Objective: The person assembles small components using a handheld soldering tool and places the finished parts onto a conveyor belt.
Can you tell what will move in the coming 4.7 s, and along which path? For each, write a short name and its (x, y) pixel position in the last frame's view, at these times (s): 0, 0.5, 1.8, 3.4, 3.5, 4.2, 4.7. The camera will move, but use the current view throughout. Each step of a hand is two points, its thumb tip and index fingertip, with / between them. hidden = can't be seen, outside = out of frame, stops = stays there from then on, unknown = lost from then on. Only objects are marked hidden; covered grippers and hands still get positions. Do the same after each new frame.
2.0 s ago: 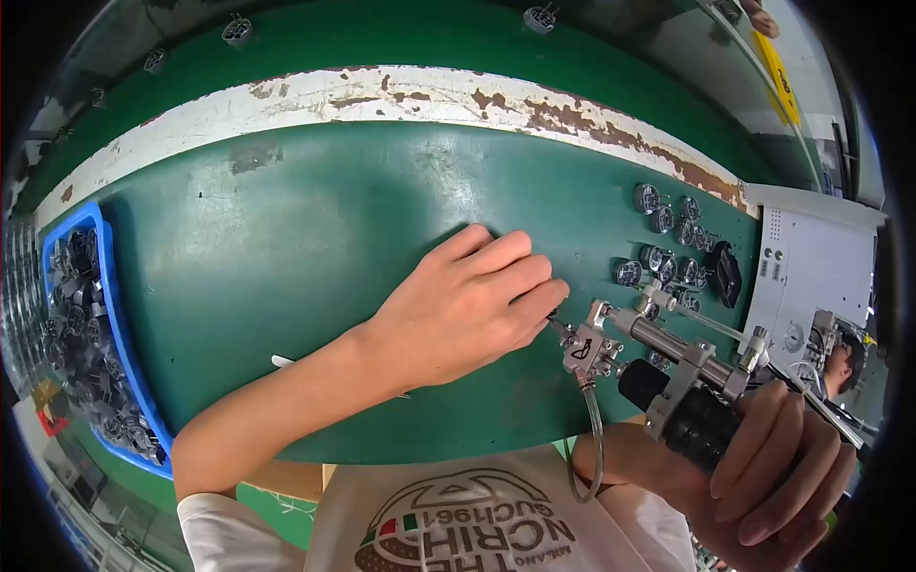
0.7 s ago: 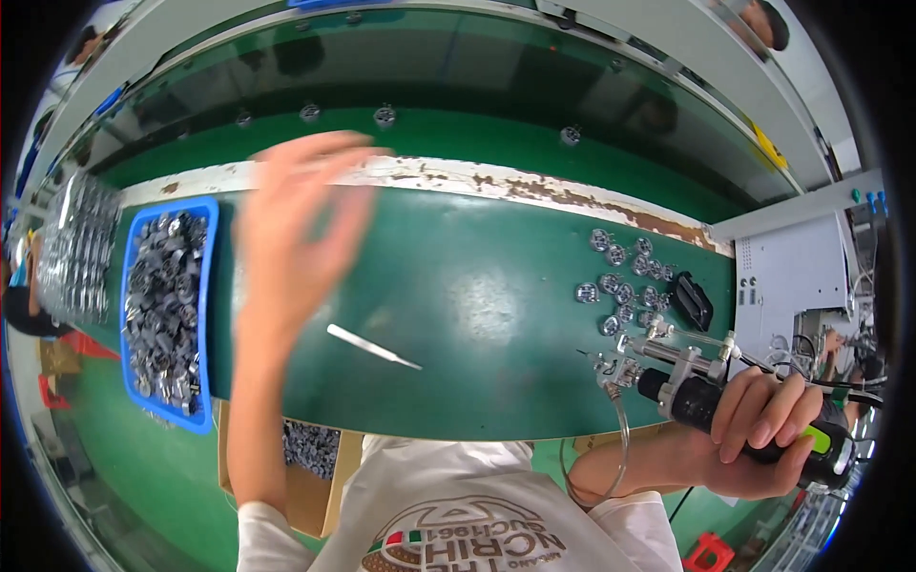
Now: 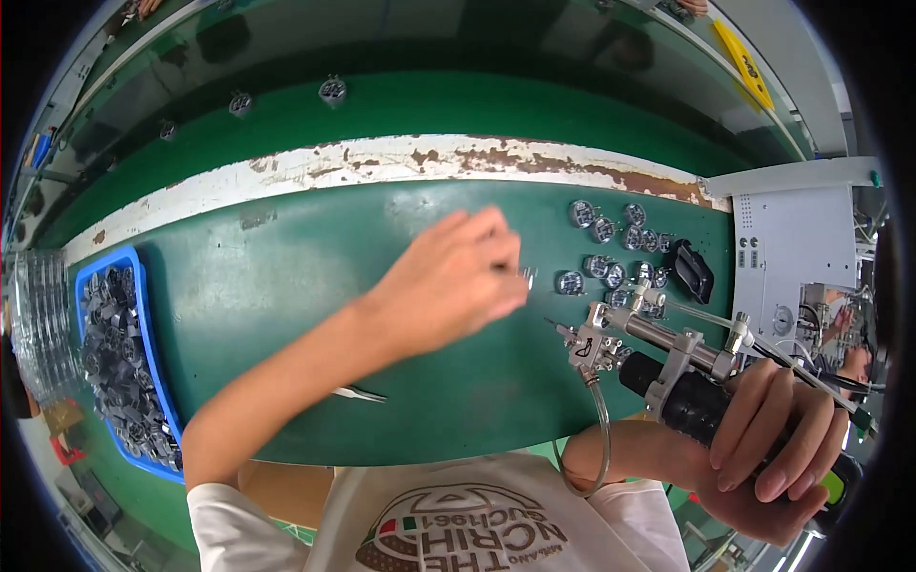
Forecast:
electric screwdriver with feeder head: (696, 403) (649, 383) (642, 404) (696, 447) (695, 453) (765, 437) (769, 462)
round grey plug insert: (518, 277) (493, 314) (492, 320) hidden hidden hidden hidden
round grey plug insert: (332, 92) (332, 92) (332, 92) (332, 92) (332, 92) (544, 97) (537, 151)
left hand: (509, 302)/(517, 292) (499, 337)/(499, 332) (492, 336)/(512, 308) (81, 401)/(66, 391) (74, 394)/(59, 382) (552, 122)/(548, 70) (540, 181)/(544, 150)
right hand: (814, 494)/(793, 474) (803, 477)/(764, 462) (749, 560)/(750, 518) (807, 463)/(782, 446) (808, 470)/(783, 451) (815, 467)/(798, 444) (815, 480)/(800, 457)

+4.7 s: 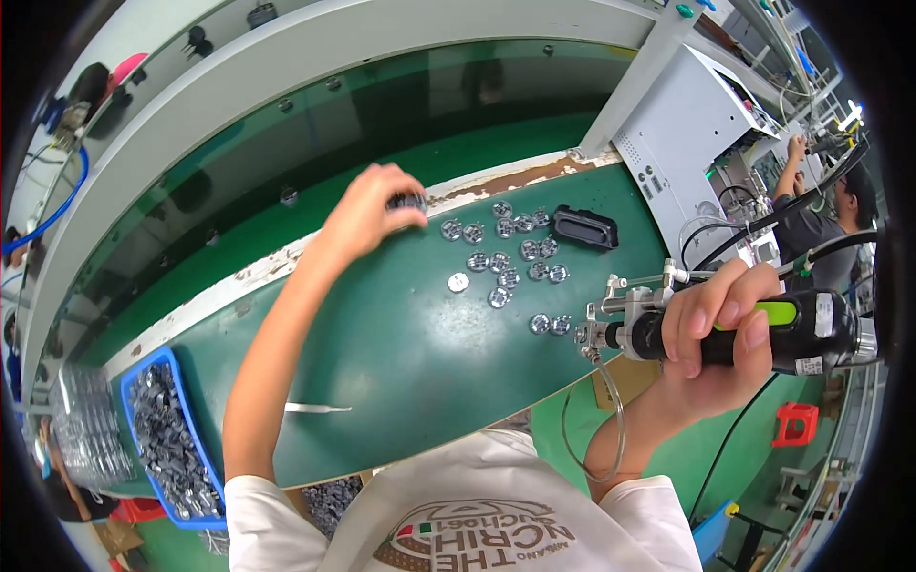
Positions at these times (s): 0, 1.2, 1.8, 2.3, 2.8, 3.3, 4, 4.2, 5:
electric screwdriver with feeder head: (667, 335) (630, 325) (609, 343) (521, 329) (413, 326) (399, 322) (483, 343) (449, 346) (408, 341)
round grey plug insert: (406, 203) (415, 266) stops
round grey plug insert: (212, 236) (293, 187) (345, 276) stops
round grey plug insert: (157, 291) (157, 291) (157, 291) (286, 259) (369, 339) (368, 338) (358, 342) stops
left hand: (420, 223)/(416, 200) (321, 193)/(308, 159) (274, 220)/(247, 204) (306, 268)/(292, 249) (403, 356)/(406, 347) (402, 357)/(405, 348) (402, 356)/(401, 334) stops
right hand: (762, 320)/(725, 310) (744, 294)/(710, 299) (735, 304)/(700, 311) (679, 302)/(631, 304) (474, 304)/(460, 314) (424, 289)/(427, 310) (570, 374)/(545, 363) (494, 363)/(506, 365) (394, 339)/(435, 351)

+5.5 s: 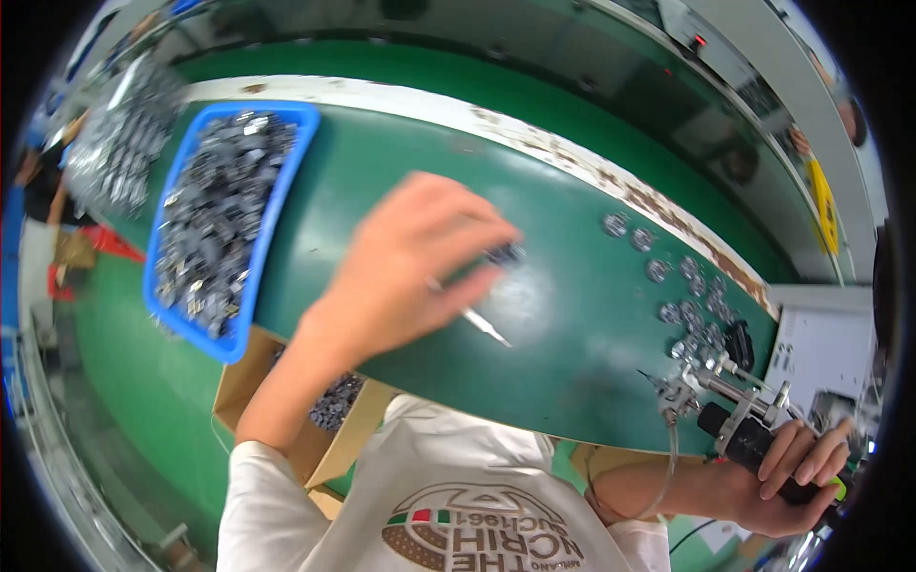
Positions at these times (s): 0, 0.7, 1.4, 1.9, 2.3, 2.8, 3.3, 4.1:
electric screwdriver with feeder head: (750, 442) (748, 434) (751, 418) (724, 382) (710, 369) (704, 345) (719, 407) (691, 367)
round grey plug insert: (587, 83) (587, 83) (599, 214) (586, 313) (589, 317) (590, 318) hidden hidden
left hand: (470, 266)/(496, 231) (469, 103)/(487, 80) (589, 227)/(599, 219) (565, 320)/(578, 314) (567, 329)/(576, 324) (568, 329)/(576, 324) (567, 328)/(596, 307) (567, 332)/(589, 312)

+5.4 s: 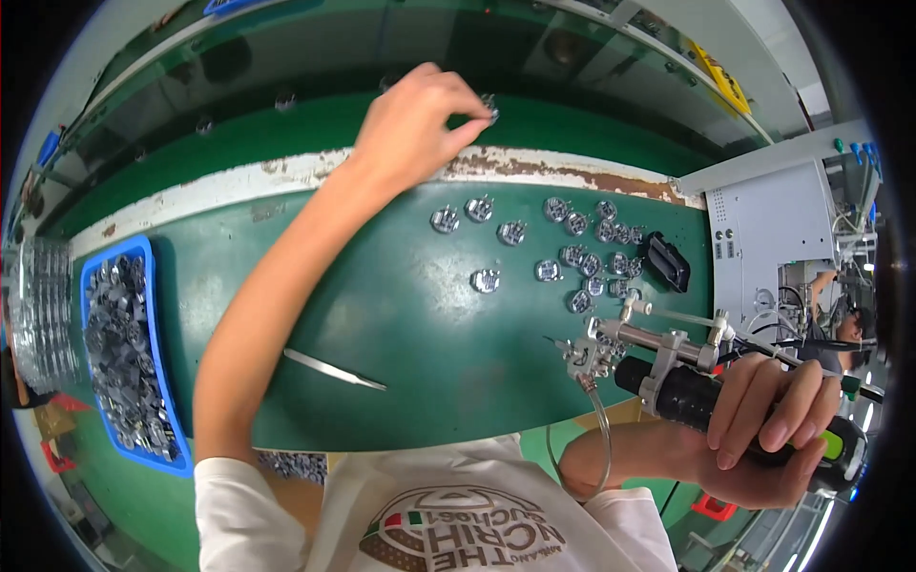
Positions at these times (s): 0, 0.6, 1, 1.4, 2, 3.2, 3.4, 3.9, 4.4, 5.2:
electric screwdriver with feeder head: (690, 398) (584, 360) (566, 341) (582, 338) (585, 368) (684, 409) (693, 406) (732, 407) (764, 393) (784, 462)
round grey plug insert: (485, 110) (438, 312) (432, 309) (432, 308) (424, 308) (127, 354) hidden hidden hidden hidden
round grey plug insert: (388, 84) (388, 84) (388, 84) (388, 84) (388, 84) (388, 84) (388, 84) (388, 84) (596, 101) (669, 334)
left hand: (470, 125)/(475, 118) (442, 336)/(452, 325) (440, 338)/(451, 327) (442, 337)/(453, 324) (446, 334)/(461, 306) (132, 378)/(108, 355) (104, 388)/(85, 374) (448, 118)/(424, 62) (568, 118)/(575, 99) (633, 318)/(648, 303)
right hand: (820, 452)/(797, 436) (762, 434)/(731, 409) (748, 398)/(713, 383) (774, 373)/(732, 379) (759, 444)/(722, 430) (815, 431)/(796, 406) (812, 405)/(793, 384) (822, 429)/(808, 407) (828, 439)/(817, 418) (836, 440)/(834, 419)

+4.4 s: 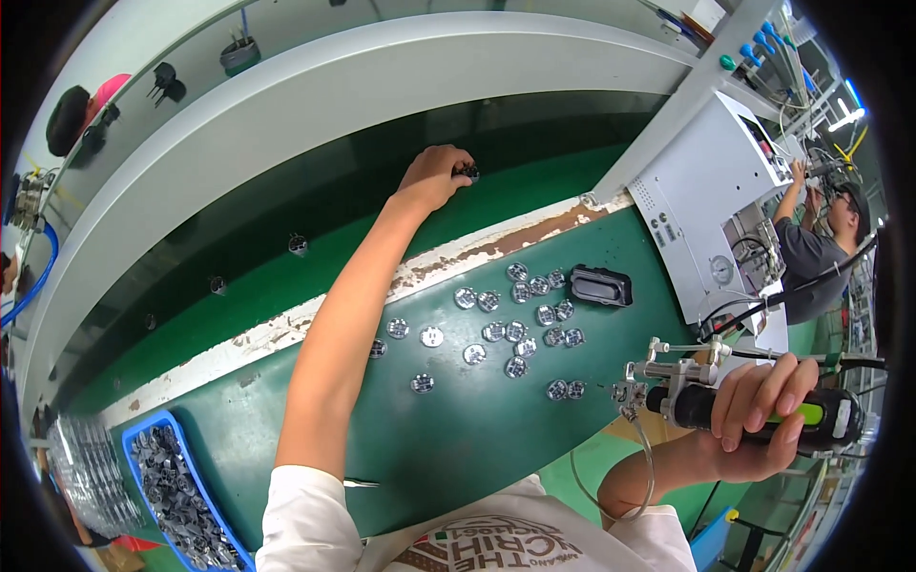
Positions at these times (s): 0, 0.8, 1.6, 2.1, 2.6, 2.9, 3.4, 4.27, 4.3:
electric screwdriver with feeder head: (698, 408) (750, 462) (741, 432) (733, 430) (766, 439) (753, 451) (716, 444) (548, 469) (530, 471)
round grey plug insert: (468, 172) (597, 348) (632, 351) (632, 351) (632, 351) (632, 351) (632, 351) hidden hidden
round grey plug insert: (298, 245) (298, 245) (298, 245) (379, 206) (638, 282) (644, 313) (651, 392) hidden hidden
round grey plug insert: (150, 320) (150, 320) (150, 320) (150, 320) (150, 320) (150, 320) (150, 320) (395, 395) (399, 402)
left hand: (467, 184)/(468, 162) (583, 352)/(593, 332) (320, 255)/(286, 232) (388, 220)/(385, 196) (625, 298)/(644, 264) (642, 323)/(661, 299) (497, 304)/(501, 282) (369, 414)/(370, 406) (376, 421)/(378, 414)
right hand: (796, 430)/(784, 404) (814, 420)/(809, 395) (805, 417)/(793, 399) (800, 420)/(787, 405) (811, 413)/(800, 402) (805, 432)/(795, 414) (794, 415)/(784, 394) (682, 559)/(657, 526) (656, 568)/(634, 530)

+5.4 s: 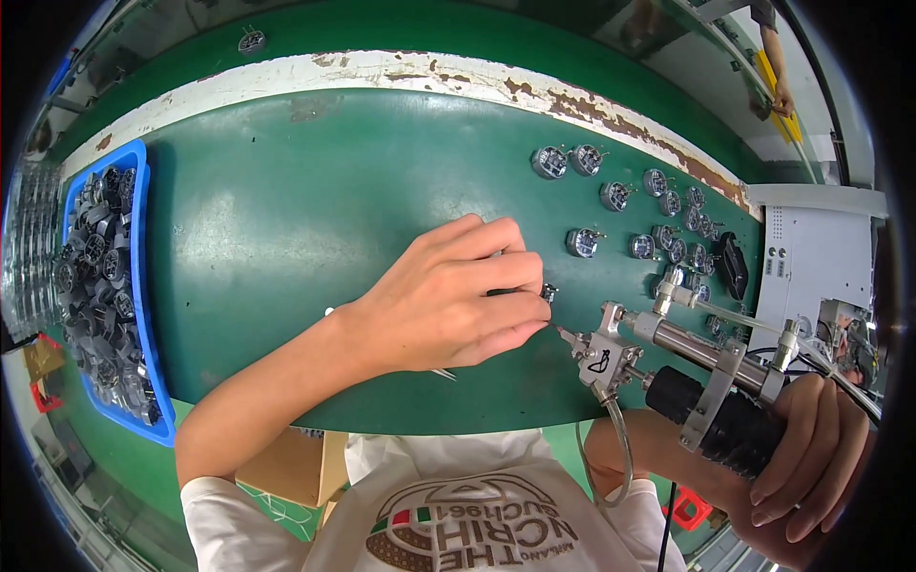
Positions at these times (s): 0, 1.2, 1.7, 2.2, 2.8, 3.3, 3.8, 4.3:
electric screwdriver with feeder head: (736, 432) (722, 366) (776, 446) (711, 406) (696, 387) (729, 421) (753, 447) (770, 424)
round grey plug insert: (542, 295) (535, 291) (544, 300) (536, 298) (539, 299) (196, 242) hidden hidden
round grey plug insert: (252, 41) (252, 41) (252, 41) (252, 41) (252, 41) (252, 41) (252, 41) (509, 50)
left hand: (522, 321)/(536, 311) (512, 317)/(522, 312) (524, 325)/(543, 302) (514, 320)/(545, 289) (516, 321)/(543, 290) (240, 247)/(219, 203) (62, 303)/(50, 291) (496, 61)/(508, 42)

